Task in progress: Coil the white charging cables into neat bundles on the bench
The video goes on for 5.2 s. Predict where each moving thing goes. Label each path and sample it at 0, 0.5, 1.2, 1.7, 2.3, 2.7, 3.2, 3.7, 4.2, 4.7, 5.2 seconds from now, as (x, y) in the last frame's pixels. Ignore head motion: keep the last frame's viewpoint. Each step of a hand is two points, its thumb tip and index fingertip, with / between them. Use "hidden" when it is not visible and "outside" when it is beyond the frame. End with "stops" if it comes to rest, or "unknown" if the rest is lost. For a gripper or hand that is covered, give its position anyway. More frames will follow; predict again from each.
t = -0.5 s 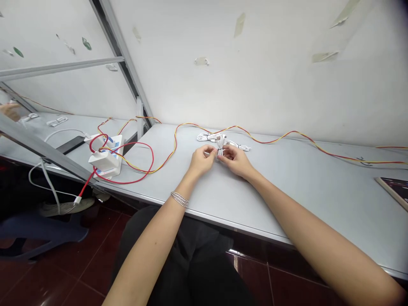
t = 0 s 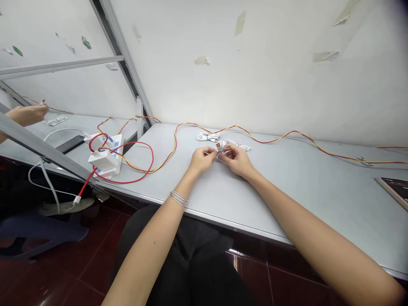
black twist tie: hidden (221, 153) hidden hidden (218, 152) (215, 152) (207, 141) (216, 154) (215, 154) (214, 148) (216, 152)
right hand: (219, 156)/(219, 151) (220, 154)/(220, 141) (221, 147)/(219, 155) (216, 155)/(224, 149) (220, 146)/(217, 142) (213, 158)/(217, 143) (225, 155)/(220, 153) (225, 151)/(223, 151) (224, 149)/(223, 144) stops

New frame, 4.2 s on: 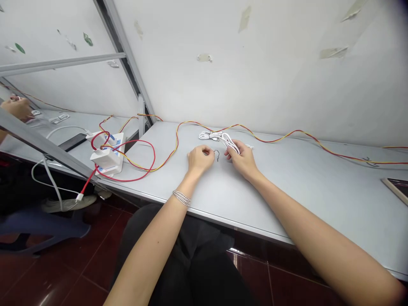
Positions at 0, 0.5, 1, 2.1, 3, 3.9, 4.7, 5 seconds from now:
white charging cable: (229, 143) (229, 143) (229, 143) (228, 143) (229, 143) (228, 144) (222, 151) (222, 149)
black twist tie: (217, 153) (217, 147) (218, 151) (217, 147) (215, 147) (213, 146) hidden hidden
left hand: (213, 152)/(213, 154) (212, 149)/(214, 149) (210, 150)/(213, 152) (211, 153)/(212, 153) (209, 151)/(212, 155) (212, 153)/(212, 155) (216, 152)/(216, 142) (215, 150)/(215, 146)
right hand: (227, 148)/(225, 143) (227, 148)/(224, 144) (227, 149)/(224, 145) (226, 150)/(224, 145) (226, 150)/(223, 146) (226, 150)/(223, 147) (222, 156)/(217, 156) (222, 153)/(222, 147)

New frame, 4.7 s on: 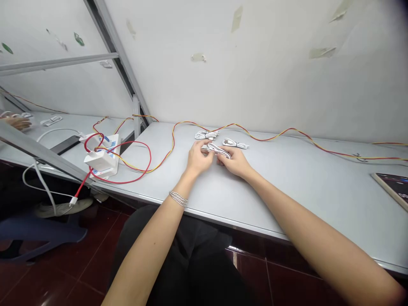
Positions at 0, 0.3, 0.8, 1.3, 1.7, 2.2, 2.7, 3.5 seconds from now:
left hand: (212, 152)/(212, 142) (211, 149)/(211, 146) (217, 154)/(215, 151) (220, 154)/(221, 154) (217, 155)/(219, 152) (220, 156)/(218, 156) (222, 150)/(218, 156) (221, 156)/(220, 152)
right hand: (218, 156)/(213, 156) (218, 152)/(218, 147) (221, 149)/(224, 143) (218, 148)/(219, 144) (217, 148)/(218, 142) (217, 147)/(216, 146) (218, 146)/(219, 148) (215, 148)/(216, 143)

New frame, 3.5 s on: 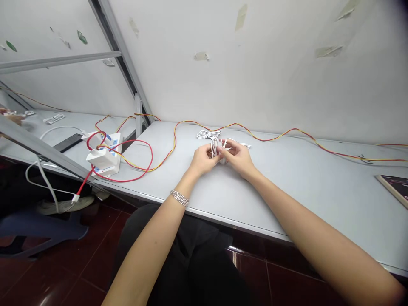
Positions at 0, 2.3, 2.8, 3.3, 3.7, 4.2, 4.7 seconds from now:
left hand: (223, 155)/(222, 151) (218, 157)/(218, 144) (219, 156)/(217, 143) (222, 152)/(215, 142) (222, 158)/(216, 142) (223, 161)/(221, 148) (225, 153)/(220, 147)

